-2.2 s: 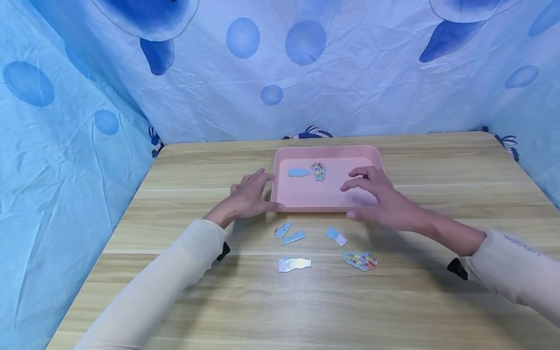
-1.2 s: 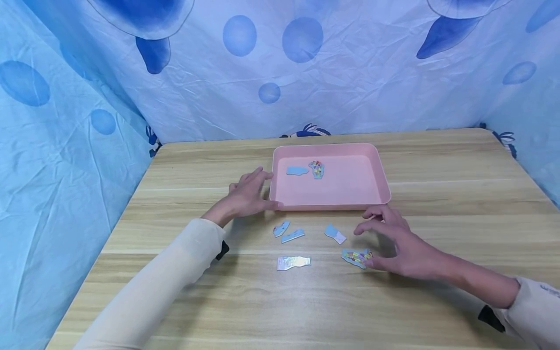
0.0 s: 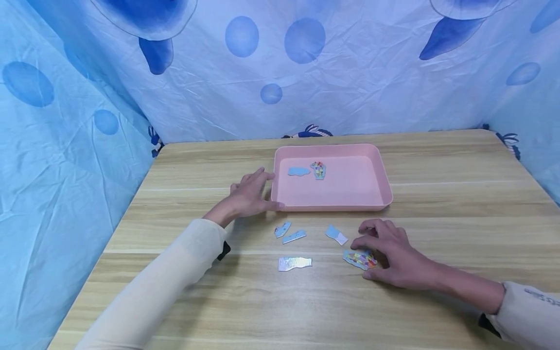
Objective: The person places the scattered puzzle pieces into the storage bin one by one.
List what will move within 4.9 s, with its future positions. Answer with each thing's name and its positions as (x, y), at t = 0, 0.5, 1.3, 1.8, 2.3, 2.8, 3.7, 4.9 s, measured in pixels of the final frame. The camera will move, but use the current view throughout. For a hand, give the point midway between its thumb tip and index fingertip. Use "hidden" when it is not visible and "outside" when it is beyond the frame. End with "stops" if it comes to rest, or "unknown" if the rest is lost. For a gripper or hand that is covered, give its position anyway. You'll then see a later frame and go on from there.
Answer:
colorful flower bouquet puzzle piece: (360, 260) (359, 260) (362, 263) (362, 264) (360, 258) (359, 248) (357, 214) (344, 165)
right hand: (355, 265) (355, 266) (363, 268) (361, 268) (358, 263) (360, 252) (356, 219) (343, 167)

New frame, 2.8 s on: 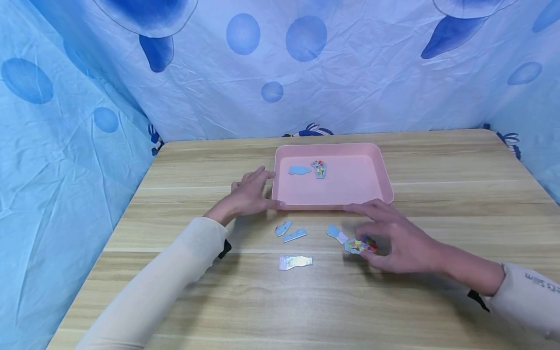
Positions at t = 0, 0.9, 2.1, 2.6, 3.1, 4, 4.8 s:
colorful flower bouquet puzzle piece: (361, 247) (358, 212) (345, 164) (336, 156) (333, 164) (336, 168) (339, 169)
right hand: (361, 251) (357, 218) (344, 166) (336, 158) (336, 164) (340, 171) (335, 163)

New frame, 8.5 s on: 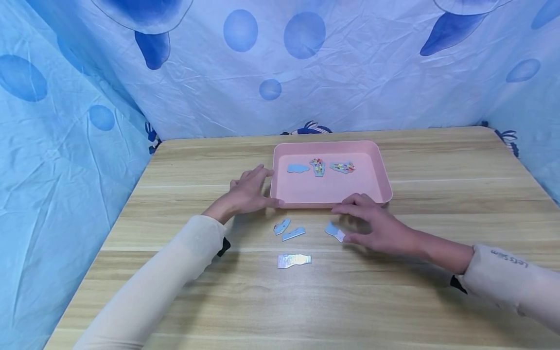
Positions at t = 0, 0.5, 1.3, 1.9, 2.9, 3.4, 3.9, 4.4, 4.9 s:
small blue and lilac puzzle piece: (335, 231) (335, 231) (336, 232) (337, 232) (336, 226) (340, 199) (344, 182) (341, 172) (336, 165)
right hand: (334, 228) (331, 233) (329, 233) (331, 236) (330, 230) (336, 203) (341, 184) (338, 174) (330, 166)

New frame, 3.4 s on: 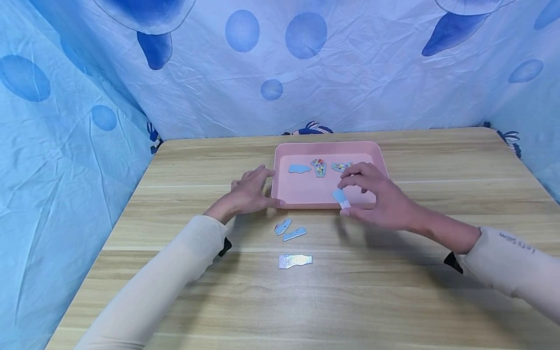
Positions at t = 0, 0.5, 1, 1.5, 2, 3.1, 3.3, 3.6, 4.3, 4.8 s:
small blue and lilac puzzle piece: (341, 199) (345, 182) (342, 172) (337, 165) (320, 161) (300, 178) (298, 182) (295, 189) (290, 194) (292, 194)
right hand: (337, 203) (342, 185) (339, 175) (332, 166) (316, 164) (294, 180) (291, 185) (287, 192) (284, 196) (286, 185)

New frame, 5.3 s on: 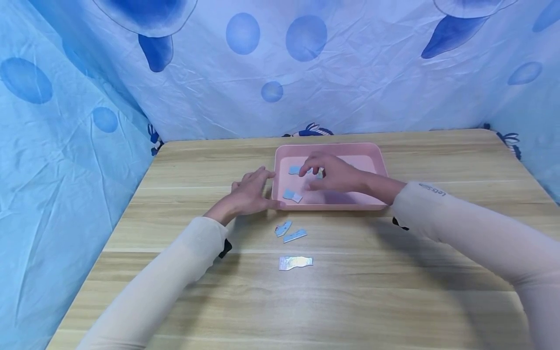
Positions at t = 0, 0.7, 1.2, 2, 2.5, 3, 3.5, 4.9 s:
right hand: (298, 182) (301, 195) (298, 210) (293, 236) (290, 254) (289, 259) (290, 260) (297, 265)

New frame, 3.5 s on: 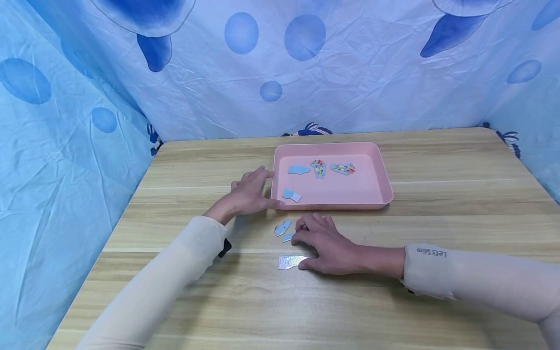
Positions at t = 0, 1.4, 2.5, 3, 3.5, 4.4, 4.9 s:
shiny bottle-shaped puzzle piece: (293, 262) (297, 262) (301, 232) (309, 209) (321, 192) (322, 181) (315, 186)
right hand: (290, 259) (297, 264) (303, 234) (310, 213) (320, 194) (328, 180) (318, 186)

